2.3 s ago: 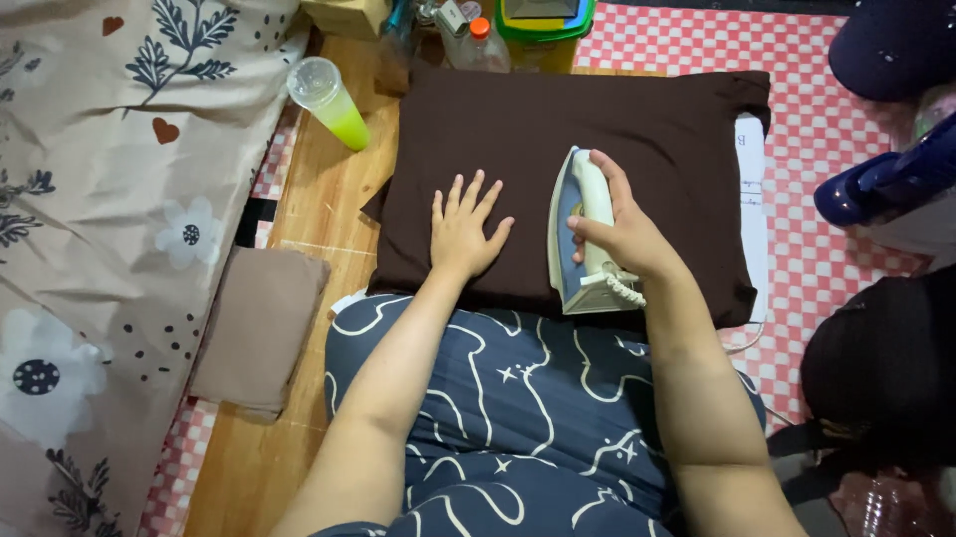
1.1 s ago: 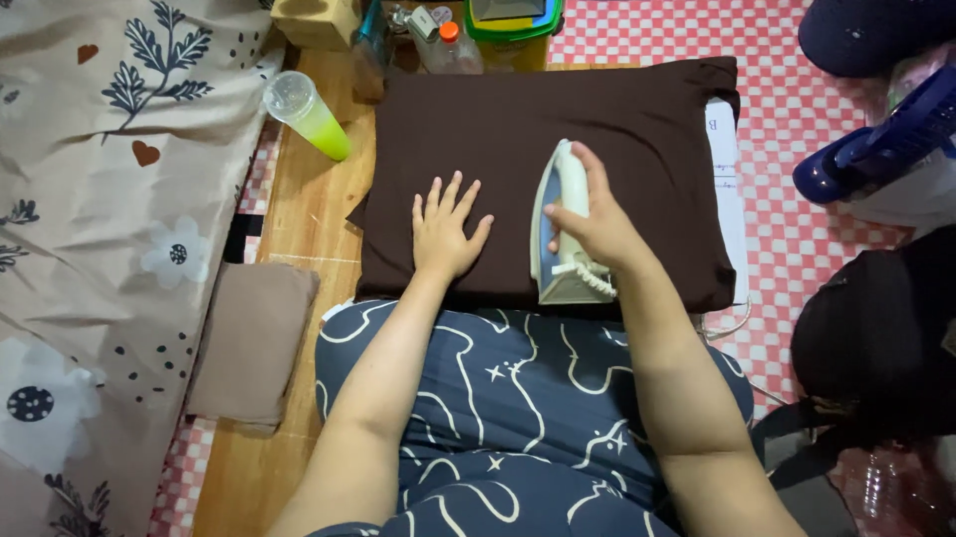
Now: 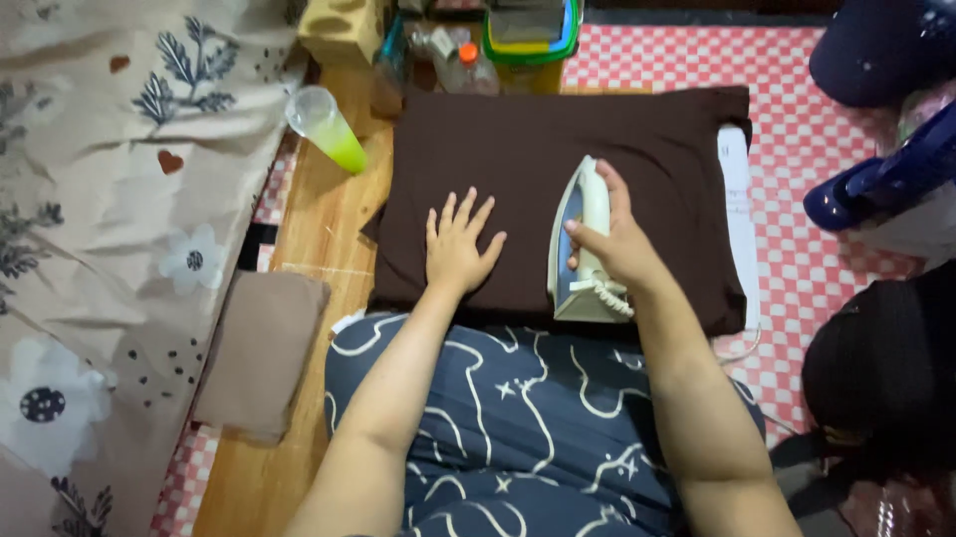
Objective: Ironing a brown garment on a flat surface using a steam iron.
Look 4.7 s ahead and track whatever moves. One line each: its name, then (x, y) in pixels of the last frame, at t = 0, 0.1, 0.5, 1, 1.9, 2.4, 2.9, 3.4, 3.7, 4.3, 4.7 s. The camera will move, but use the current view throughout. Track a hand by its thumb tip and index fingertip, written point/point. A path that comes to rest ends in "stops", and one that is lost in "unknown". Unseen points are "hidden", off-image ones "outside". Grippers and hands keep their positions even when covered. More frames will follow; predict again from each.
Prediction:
white and blue steam iron: (587, 242) (587, 244) (585, 246) (586, 244) (578, 227) (589, 226) (581, 228) (610, 223) (624, 231) (574, 237) (573, 237)
left hand: (503, 236)/(492, 202) (504, 238)/(493, 203) (503, 238)/(493, 203) (504, 240)/(493, 203) (393, 493)/(332, 476) (496, 259)/(500, 219) (537, 229)/(540, 198) stops
right hand: (569, 229)/(602, 166) (566, 231)/(598, 167) (566, 233)/(599, 166) (565, 234)/(600, 166) (557, 210)/(579, 148) (576, 209)/(605, 146) (560, 213)/(589, 148) (598, 206)/(628, 145) (612, 211)/(646, 152) (556, 222)/(579, 161) (556, 224)/(580, 162)

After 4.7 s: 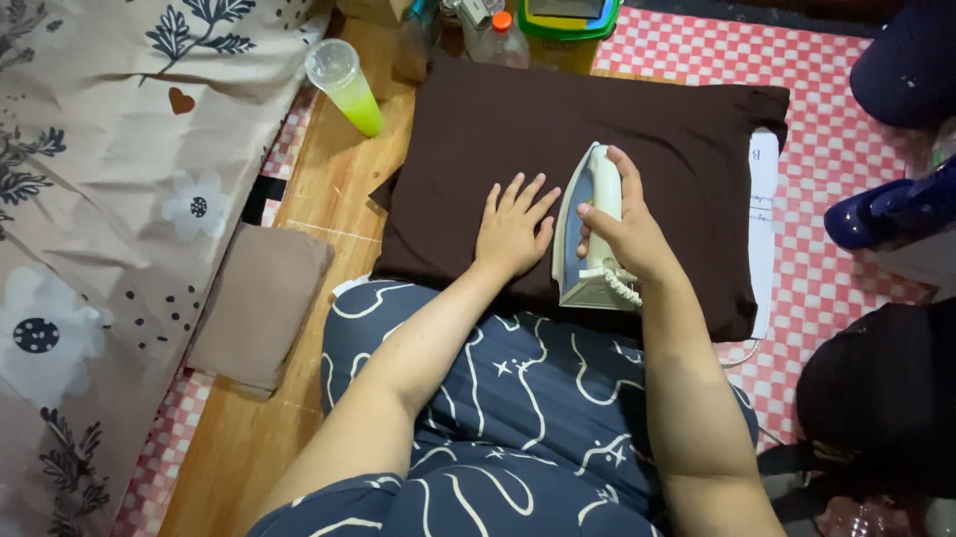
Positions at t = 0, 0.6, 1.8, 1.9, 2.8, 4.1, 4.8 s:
white and blue steam iron: (593, 228) (596, 233) (594, 231) (593, 232) (662, 228) (637, 220) (607, 234)
right hand: (578, 213)/(610, 151) (582, 212)/(612, 152) (583, 215)/(612, 156) (582, 216)/(612, 155) (661, 207)/(715, 146) (625, 210)/(679, 142) (594, 215)/(633, 153)

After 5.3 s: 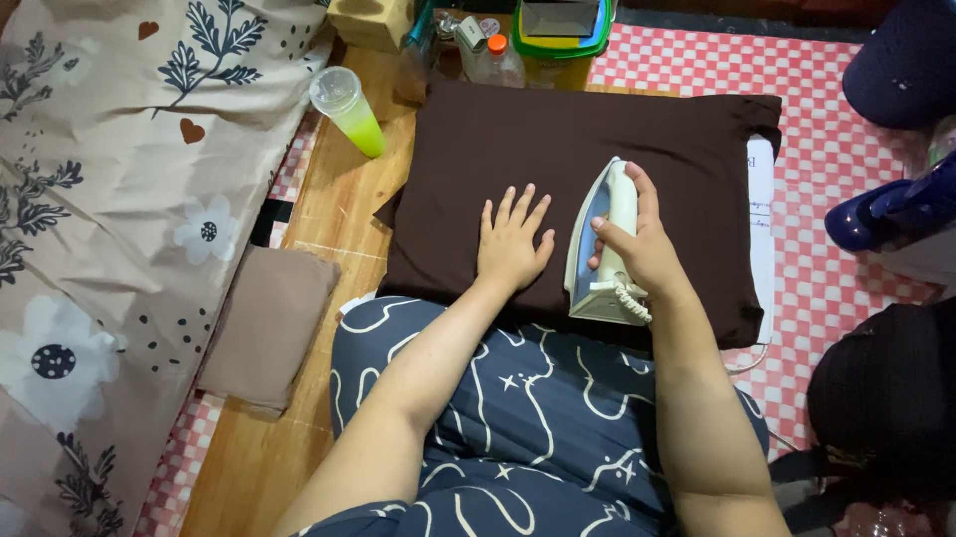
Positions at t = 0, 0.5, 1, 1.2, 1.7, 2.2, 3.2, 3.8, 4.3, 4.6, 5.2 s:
white and blue steam iron: (606, 243) (606, 244) (607, 245) (600, 249) (599, 247) (689, 240) (703, 242) (601, 243) (676, 235) (699, 241) (607, 240)
right hand: (592, 224)/(627, 163) (592, 225)/(628, 164) (593, 226)/(628, 165) (583, 235)/(609, 170) (582, 233)/(607, 170) (692, 211)/(730, 161) (707, 211)/(751, 162) (582, 230)/(608, 165) (672, 211)/(716, 155) (700, 204)/(748, 160) (593, 225)/(623, 163)

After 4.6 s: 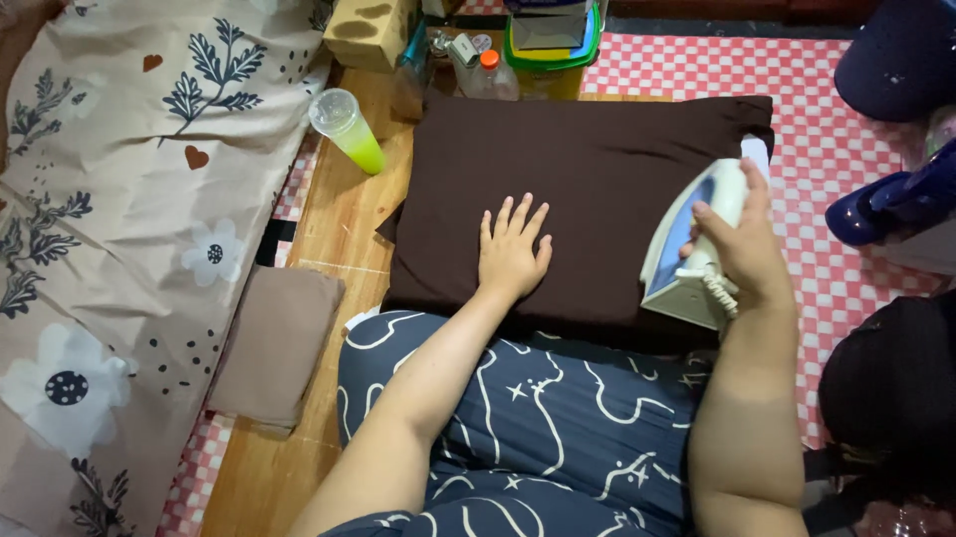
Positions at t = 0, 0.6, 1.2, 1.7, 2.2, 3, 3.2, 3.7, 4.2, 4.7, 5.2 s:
white and blue steam iron: (698, 243) (606, 246) (681, 240) (658, 240) (648, 238) (696, 246) (637, 243) (655, 246) (624, 250) (688, 242) (612, 259)
right hand: (695, 207)/(741, 162) (591, 232)/(617, 170) (676, 216)/(723, 161) (652, 217)/(695, 161) (638, 228)/(677, 162) (688, 217)/(738, 163) (628, 230)/(662, 167) (645, 224)/(678, 167) (614, 238)/(641, 174) (684, 218)/(726, 163) (598, 245)/(619, 176)

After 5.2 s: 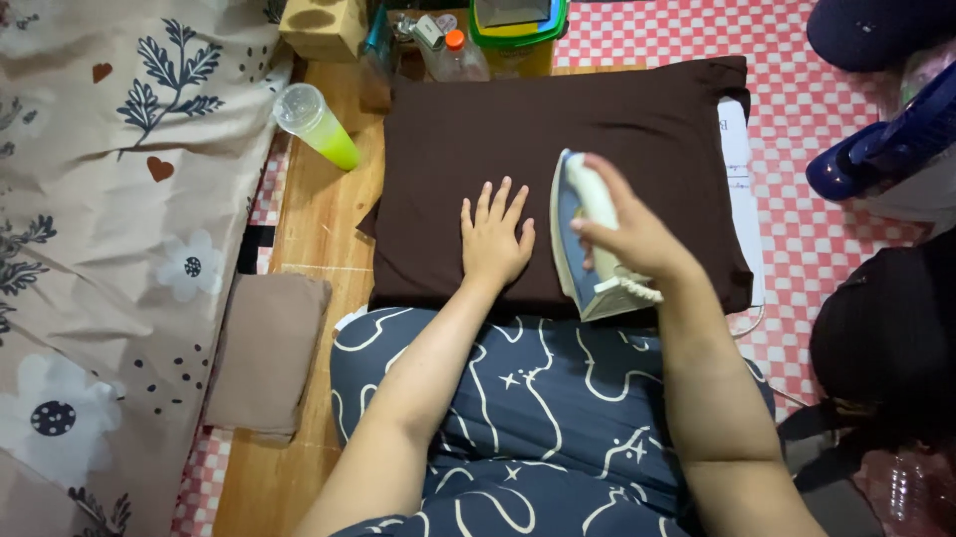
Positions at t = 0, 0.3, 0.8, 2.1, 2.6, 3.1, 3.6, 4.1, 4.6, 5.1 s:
white and blue steam iron: (593, 237) (641, 218) (635, 220) (593, 234) (592, 222) (586, 219) (563, 204) (651, 175) (569, 202) (645, 179)
left hand: (530, 224)/(526, 190) (529, 223)/(525, 189) (529, 223)/(526, 189) (532, 220)/(529, 187) (536, 216)/(533, 180) (532, 218)/(524, 183) (506, 208)/(507, 167) (515, 215)/(508, 175) (516, 216)/(509, 175) unknown
right hand: (578, 224)/(594, 151) (629, 203)/(656, 137) (624, 211)/(651, 139) (575, 225)/(585, 156) (588, 206)/(607, 146) (573, 197)/(567, 145) (545, 194)/(533, 141) (633, 166)/(653, 111) (563, 192)/(569, 129) (632, 163)/(652, 105)

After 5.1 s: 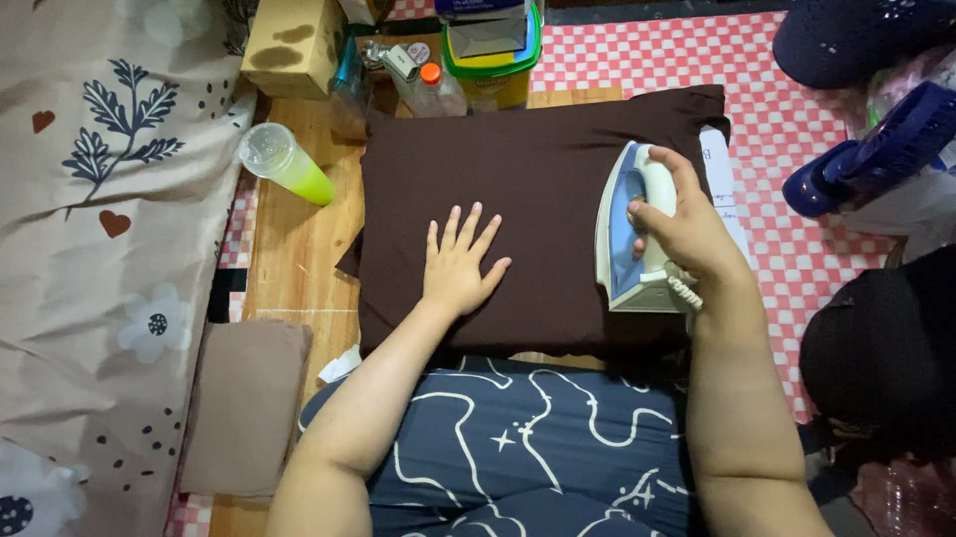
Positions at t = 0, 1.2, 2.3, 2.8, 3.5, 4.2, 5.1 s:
white and blue steam iron: (641, 231) (578, 258) (579, 259) (578, 258) (579, 259) (578, 259) (579, 270)
right hand: (628, 216)/(644, 156) (557, 243)/(558, 179) (556, 243)/(555, 180) (557, 241)/(558, 176) (557, 241)/(558, 177) (558, 240)/(557, 180) (561, 252)/(560, 191)

